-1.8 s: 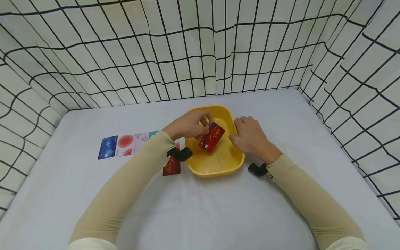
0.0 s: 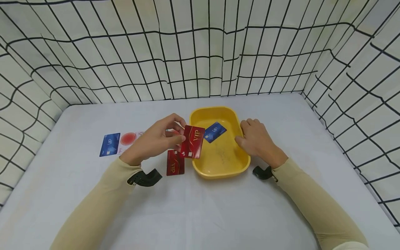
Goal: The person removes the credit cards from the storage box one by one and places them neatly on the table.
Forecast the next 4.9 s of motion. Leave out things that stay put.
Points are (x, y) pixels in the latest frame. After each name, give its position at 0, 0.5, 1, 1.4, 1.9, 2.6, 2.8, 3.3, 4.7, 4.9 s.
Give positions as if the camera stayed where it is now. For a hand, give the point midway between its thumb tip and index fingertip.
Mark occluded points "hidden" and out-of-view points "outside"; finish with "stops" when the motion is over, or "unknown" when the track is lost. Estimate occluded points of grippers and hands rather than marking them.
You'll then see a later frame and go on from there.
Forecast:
red VIP card: (193, 142) (171, 139) (157, 140) (155, 143) (153, 146) (151, 155) (152, 159) (152, 160) (173, 159) (173, 159)
left hand: (178, 133) (161, 132) (151, 135) (150, 138) (146, 142) (144, 152) (145, 154) (145, 154) (150, 137) (156, 131)

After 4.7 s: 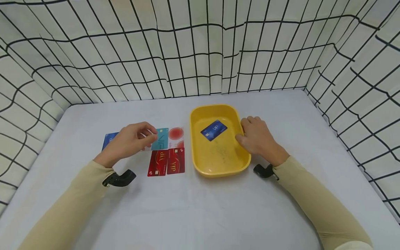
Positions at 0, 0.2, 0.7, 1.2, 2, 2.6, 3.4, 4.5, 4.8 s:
left hand: (150, 136) (155, 130) (172, 120) (187, 109) (205, 107) (207, 111) (213, 124) (216, 129) (216, 129)

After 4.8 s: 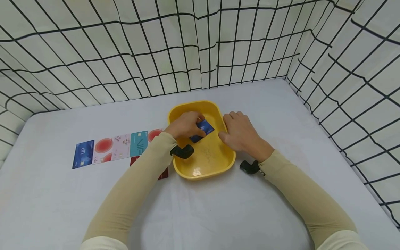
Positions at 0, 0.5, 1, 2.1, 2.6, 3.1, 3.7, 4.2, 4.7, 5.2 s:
blue VIP card: (202, 131) (202, 131) (203, 133) (202, 134) (200, 133) (197, 130) (185, 129) (174, 129) (162, 129) (151, 134)
left hand: (198, 127) (197, 126) (196, 124) (195, 126) (192, 125) (188, 122) (175, 122) (162, 122) (148, 123) (137, 128)

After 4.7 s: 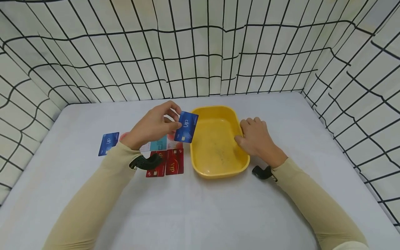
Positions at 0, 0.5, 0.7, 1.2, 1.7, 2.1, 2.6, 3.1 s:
blue VIP card: (186, 127) (176, 130) (169, 134) (158, 136) (146, 140) (141, 147) (138, 157) (137, 162)
left hand: (174, 121) (163, 124) (157, 127) (145, 129) (134, 134) (128, 141) (125, 150) (126, 156)

